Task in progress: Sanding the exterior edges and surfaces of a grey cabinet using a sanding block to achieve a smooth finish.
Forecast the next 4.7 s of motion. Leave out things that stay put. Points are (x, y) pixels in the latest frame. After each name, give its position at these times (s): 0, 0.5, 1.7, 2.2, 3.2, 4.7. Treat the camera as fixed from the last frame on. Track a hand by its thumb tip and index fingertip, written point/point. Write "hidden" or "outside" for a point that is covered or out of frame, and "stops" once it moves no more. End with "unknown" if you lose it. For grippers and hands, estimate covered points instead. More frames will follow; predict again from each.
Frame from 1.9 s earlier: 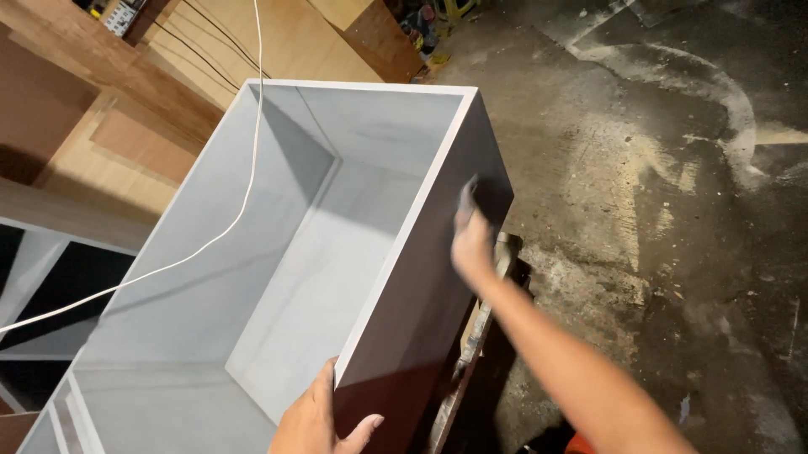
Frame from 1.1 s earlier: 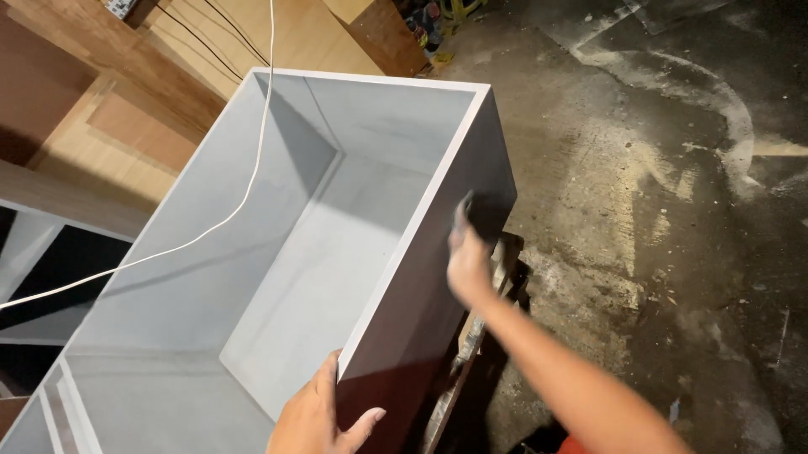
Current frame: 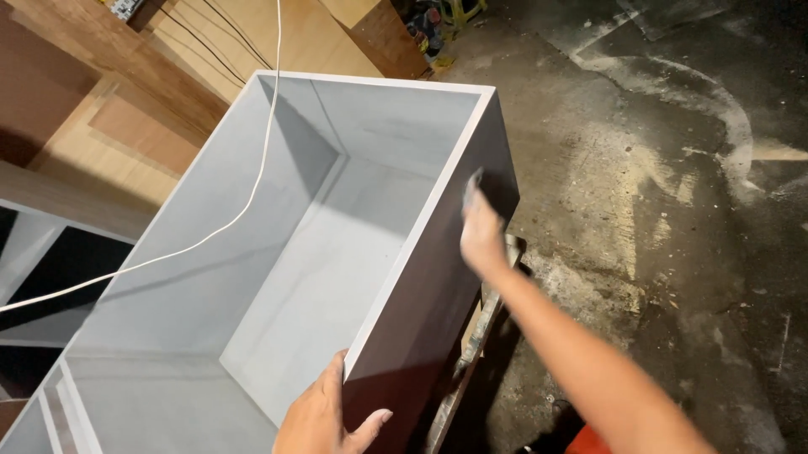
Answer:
small dark grey sanding block: (472, 189) (443, 242) (498, 104) (473, 149) (428, 250) (486, 144)
left hand: (386, 414)/(340, 351) (386, 412)/(343, 350) (386, 409)/(344, 348) (386, 410)/(344, 349) outside outside
right hand: (471, 209)/(467, 192) (444, 265)/(443, 231) (493, 124)/(495, 98) (463, 173)/(469, 140) (420, 276)/(428, 240) (479, 159)/(485, 133)

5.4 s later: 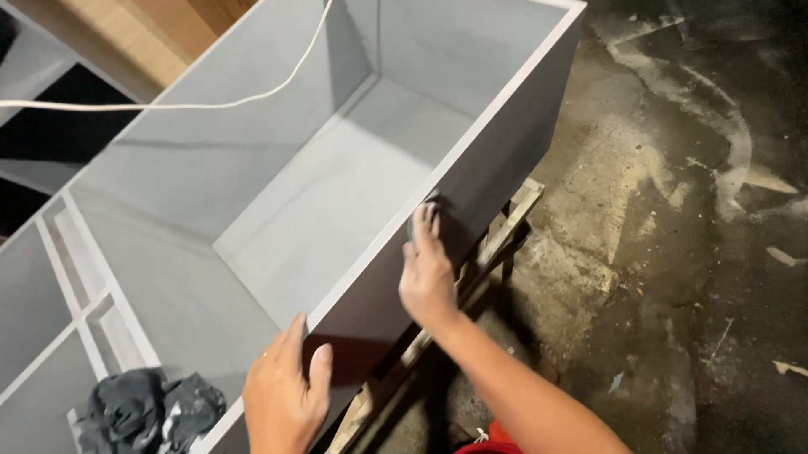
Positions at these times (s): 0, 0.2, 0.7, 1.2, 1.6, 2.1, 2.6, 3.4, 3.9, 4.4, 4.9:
small dark grey sanding block: (424, 212) (368, 281) (439, 171) (576, 4) (568, 31) (404, 264) (412, 260) (543, 112) (497, 170) (372, 319) (485, 187)
left hand: (321, 351)/(301, 315) (316, 354)/(300, 316) (307, 340)/(300, 316) (335, 297)/(329, 288) (332, 289)/(331, 280) (320, 338)/(306, 305) (316, 337)/(306, 304) (377, 244)/(370, 237) (326, 308)/(320, 288) (322, 327)/(310, 294) (352, 279)/(345, 264)
right hand: (406, 247)/(422, 206) (362, 313)/(363, 274) (430, 204)/(441, 163) (572, 24)/outside (561, 45)/(571, 23) (391, 295)/(406, 257) (398, 285)/(416, 251) (539, 125)/(552, 101) (487, 188)/(499, 162) (358, 353)/(375, 315) (475, 203)/(490, 178)

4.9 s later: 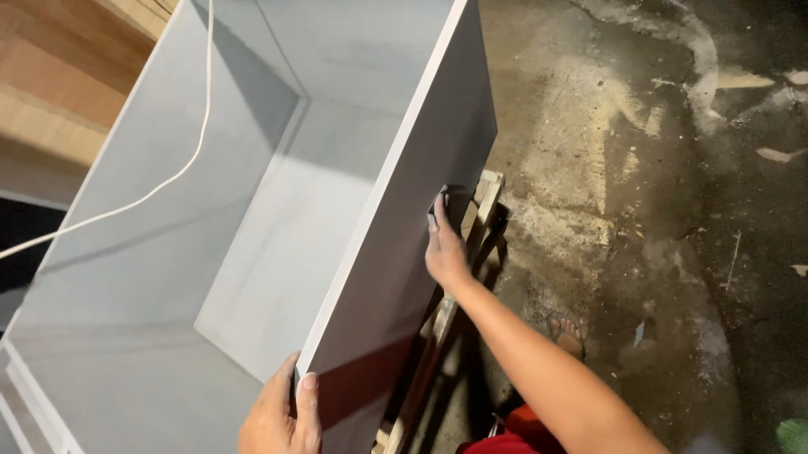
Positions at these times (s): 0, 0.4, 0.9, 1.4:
small dark grey sanding block: (438, 207) (486, 108) (462, 163) (369, 376)
left hand: (307, 379)/(301, 354) (334, 335)/(314, 313) (332, 351)/(313, 319) (280, 440)/(272, 404)
right hand: (433, 227)/(441, 196) (479, 121)/(487, 96) (458, 178)/(464, 152) (374, 423)/(375, 399)

